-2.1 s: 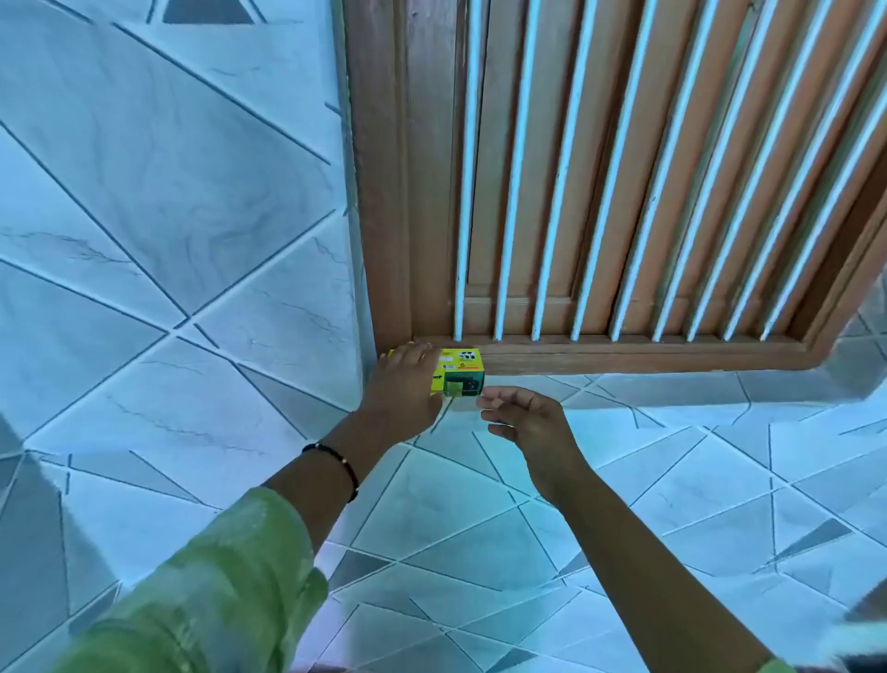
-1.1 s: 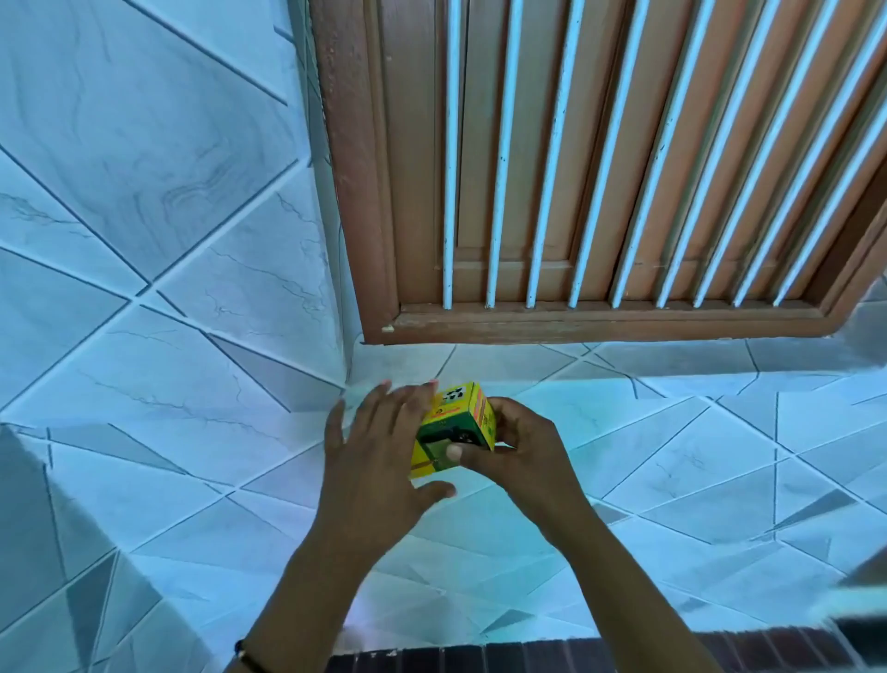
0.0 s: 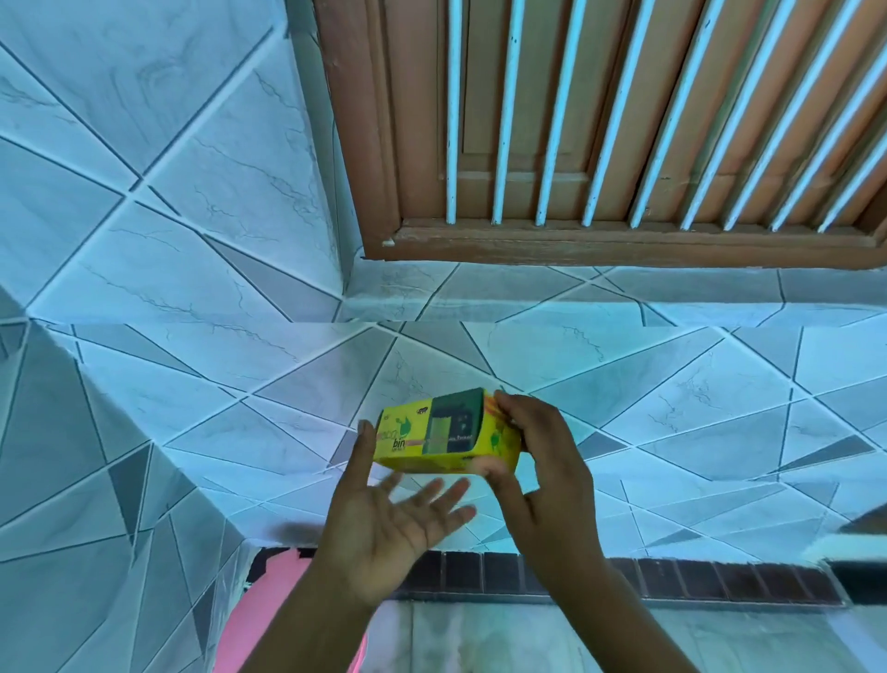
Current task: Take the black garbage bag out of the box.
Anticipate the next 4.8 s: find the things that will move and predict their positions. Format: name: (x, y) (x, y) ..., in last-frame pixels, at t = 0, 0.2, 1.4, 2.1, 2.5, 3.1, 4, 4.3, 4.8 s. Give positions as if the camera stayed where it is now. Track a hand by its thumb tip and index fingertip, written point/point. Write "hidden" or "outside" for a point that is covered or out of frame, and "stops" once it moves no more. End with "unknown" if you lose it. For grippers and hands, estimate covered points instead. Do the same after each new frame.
yellow and green cardboard box: (446, 433) (437, 459) (370, 412) (389, 400) (413, 391) (453, 371) (420, 297) (431, 246) (426, 255)
roll of black garbage bags: hidden hidden hidden hidden hidden hidden (561, 352) (571, 338) (563, 332)
left hand: (376, 417)/(429, 450) (406, 414)/(451, 418) (366, 373)/(400, 384) (376, 353)/(395, 382) (399, 359)/(371, 366) (459, 339)/(388, 328) (410, 292)/(366, 299) (424, 239)/(408, 238) (451, 259)/(454, 279)
right hand: (483, 442)/(493, 393) (463, 486)/(469, 426) (414, 429)/(401, 441) (462, 418)/(421, 416) (487, 425)/(464, 380) (496, 431)/(510, 372) (576, 376)/(577, 359) (593, 365)/(592, 344) (592, 358)/(585, 336)

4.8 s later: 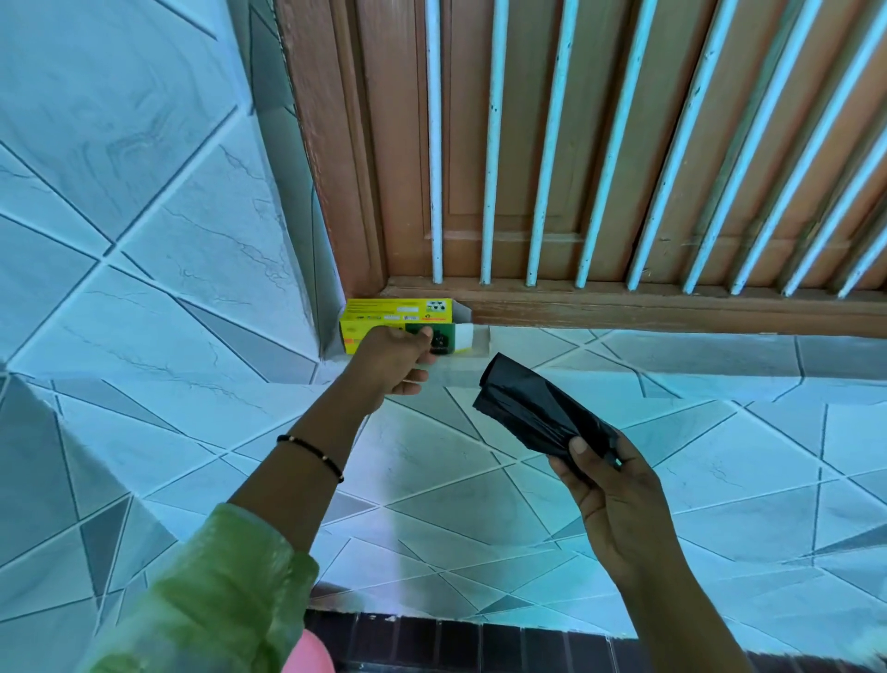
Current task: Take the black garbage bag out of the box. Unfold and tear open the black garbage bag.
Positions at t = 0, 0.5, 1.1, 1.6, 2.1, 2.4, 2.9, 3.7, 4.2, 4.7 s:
roll of black garbage bags: (546, 412) (531, 438) (517, 459) (520, 520) (560, 539) (583, 538) (591, 546) (570, 558) (579, 546) (558, 550)
single black garbage bag: hidden hidden hidden (461, 499) (462, 517) (469, 517) (458, 524) (491, 575) (443, 568) (425, 601)
left hand: (430, 324)/(433, 345) (464, 365)/(448, 345) (499, 475)/(498, 420) (458, 475)/(466, 473) (417, 463)/(430, 470) (389, 456)/(411, 469) (408, 473)/(407, 473) (495, 526)/(474, 546) (449, 502)/(419, 519) (481, 524)/(480, 498)
right hand: (576, 446)/(571, 417) (563, 458)/(561, 432) (502, 479)/(489, 465) (500, 483)/(479, 480) (530, 516)/(513, 500) (543, 509)/(523, 500) (548, 524)/(538, 510) (521, 542)/(501, 518) (552, 532)/(531, 517) (515, 541)/(493, 517)

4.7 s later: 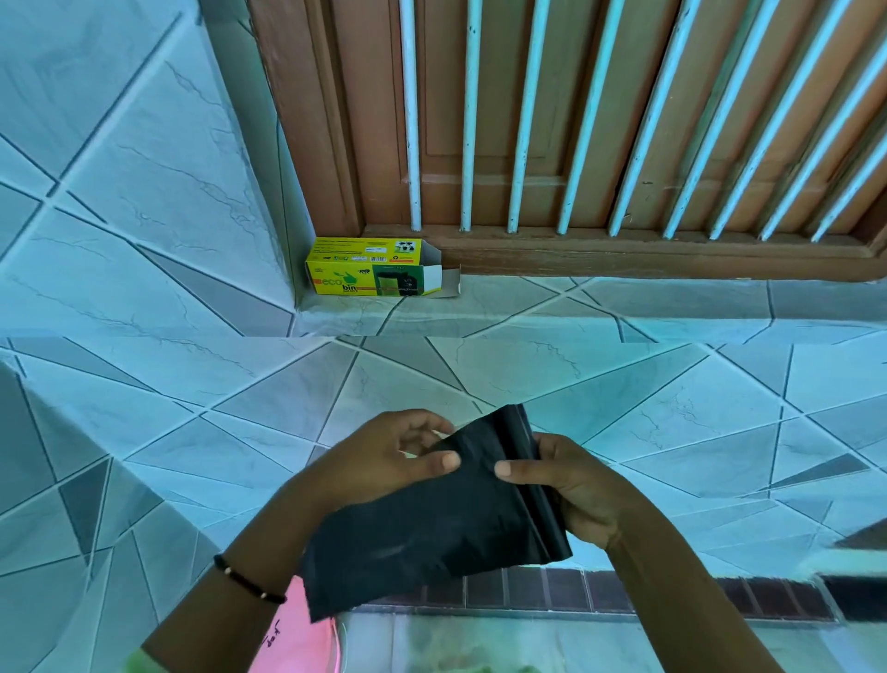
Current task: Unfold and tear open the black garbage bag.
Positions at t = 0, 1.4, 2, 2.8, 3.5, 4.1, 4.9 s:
roll of black garbage bags: (536, 483) (554, 473) (563, 456) (547, 482) (524, 482) (522, 455) (529, 448)
single black garbage bag: (409, 534) (432, 507) (434, 524) (426, 514) (412, 557) (445, 534) (428, 545)
left hand: (463, 462)/(461, 439) (436, 458)/(442, 450) (450, 439)/(450, 436) (466, 429)/(470, 454) (475, 459)/(486, 468) (473, 437)/(468, 466) (469, 438)/(468, 459)
right hand: (495, 476)/(475, 457) (519, 465)/(498, 458) (548, 456)/(510, 444) (500, 466)/(481, 453) (467, 475)/(464, 471) (477, 449)/(463, 457) (474, 454)/(489, 452)

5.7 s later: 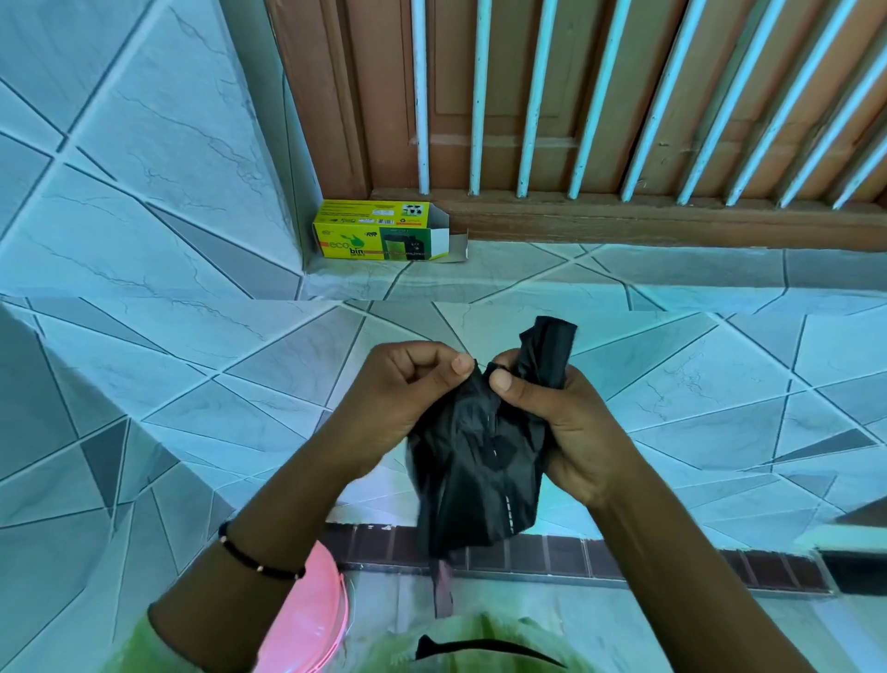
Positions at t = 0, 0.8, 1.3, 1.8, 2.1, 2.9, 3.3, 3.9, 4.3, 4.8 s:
roll of black garbage bags: (543, 372) (548, 384) (540, 368) (543, 362) (542, 394) (540, 383) (547, 346) (545, 342) (555, 369) (490, 363)
single black garbage bag: (457, 476) (437, 472) (448, 494) (462, 467) (403, 491) (439, 474) (458, 480) (463, 458) (428, 462) (504, 527)
left hand: (476, 362)/(479, 387) (473, 386)/(473, 397) (468, 369)/(474, 369) (467, 361)/(478, 365) (464, 368)/(461, 368) (488, 357)/(483, 394) (495, 341)/(510, 361) (478, 331)/(501, 349) (467, 346)/(466, 380) (513, 369)/(501, 354)
right hand: (490, 383)/(497, 377) (491, 393)/(496, 392) (480, 372)/(484, 369) (488, 363)/(473, 353) (481, 407)/(469, 387) (492, 372)/(453, 370) (504, 345)/(444, 341) (497, 347)/(444, 332) (505, 359)/(497, 353) (473, 425)/(481, 368)

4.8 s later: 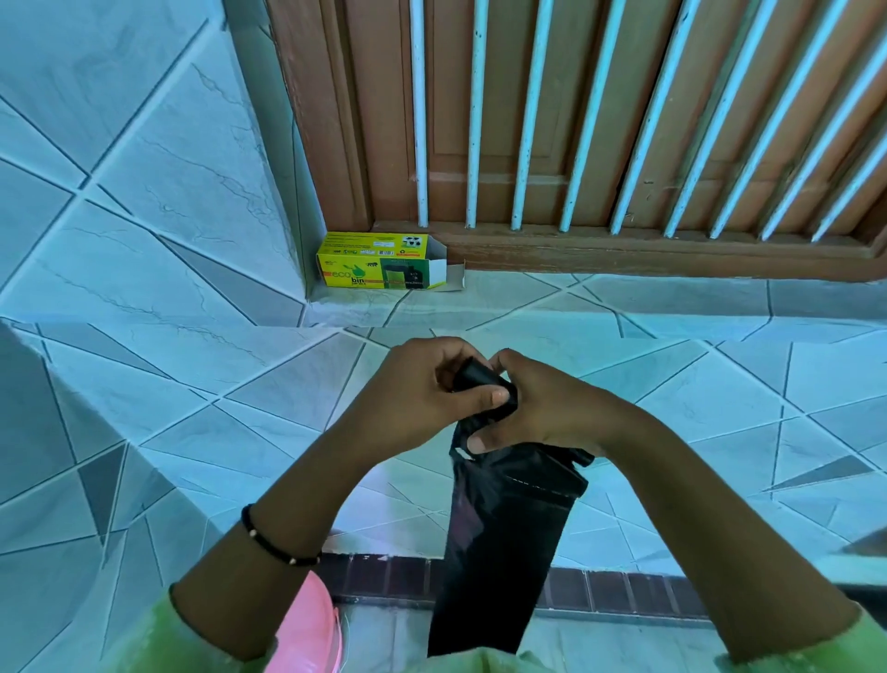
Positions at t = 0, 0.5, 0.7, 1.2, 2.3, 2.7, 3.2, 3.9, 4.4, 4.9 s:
roll of black garbage bags: (485, 389) (489, 394) (420, 402) (399, 445) (399, 440) (398, 414) (375, 402) (352, 396) (276, 378) (399, 413)
single black garbage bag: (499, 552) (509, 555) (501, 539) (524, 505) (497, 522) (482, 507) (504, 485) (527, 461) (584, 446) (520, 509)
left hand: (506, 395)/(496, 380) (503, 427)/(478, 427) (467, 400)/(463, 411) (466, 432)/(454, 439) (454, 409)/(451, 414) (442, 380)/(444, 388) (421, 350)/(422, 376) (382, 338)/(384, 368) (295, 318)/(295, 345) (438, 355)/(451, 374)
right hand: (468, 449)/(477, 394) (485, 424)/(483, 370) (499, 445)/(480, 433) (499, 425)/(502, 439) (470, 412)/(471, 436) (460, 390)/(469, 424) (495, 393)/(480, 402) (520, 389)/(530, 404) (590, 358)/(589, 367) (464, 375)/(453, 414)

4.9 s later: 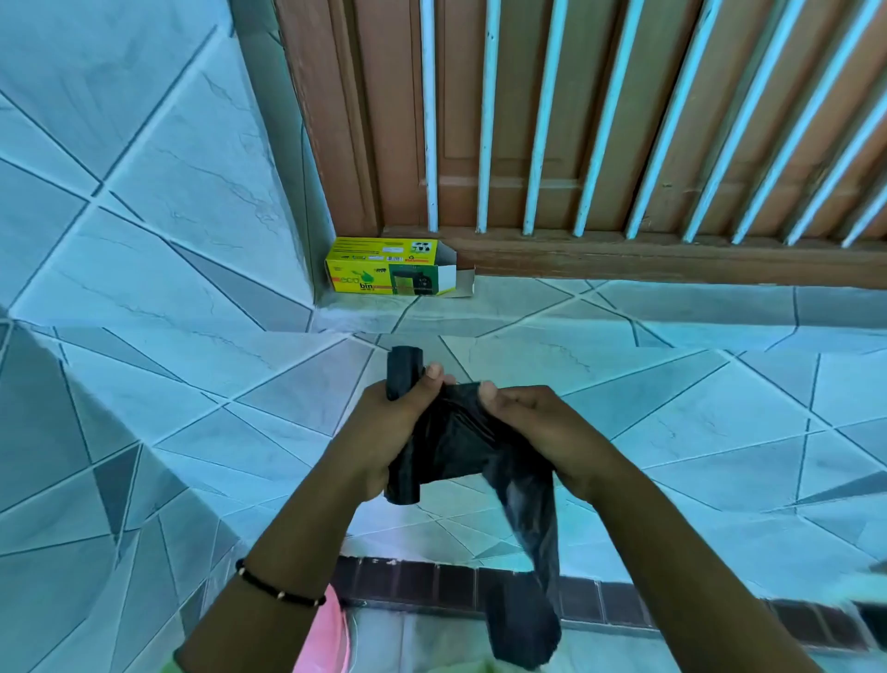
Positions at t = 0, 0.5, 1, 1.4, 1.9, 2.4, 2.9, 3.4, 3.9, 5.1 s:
roll of black garbage bags: (405, 425) (413, 446) (419, 453) (414, 438) (427, 446) (442, 446) (451, 445) (458, 427) (459, 387) (530, 344)
single black garbage bag: (528, 527) (530, 499) (542, 562) (542, 552) (513, 561) (508, 577) (522, 574) (514, 572) (552, 501) (566, 473)
left hand: (444, 365)/(458, 384) (445, 386)/(452, 394) (434, 395)/(441, 404) (418, 382)/(424, 381) (418, 388)/(429, 387) (437, 401)/(456, 390) (459, 391)/(460, 380) (440, 368)/(472, 370) (447, 352)/(432, 340) (404, 285)/(402, 226)
right hand: (471, 387)/(460, 426) (502, 386)/(501, 384) (507, 416)/(495, 425) (485, 432)/(477, 422) (462, 437)/(440, 407) (486, 437)/(471, 409) (462, 458)/(454, 389) (439, 464)/(438, 370) (508, 401)/(509, 364) (554, 352)/(555, 338)

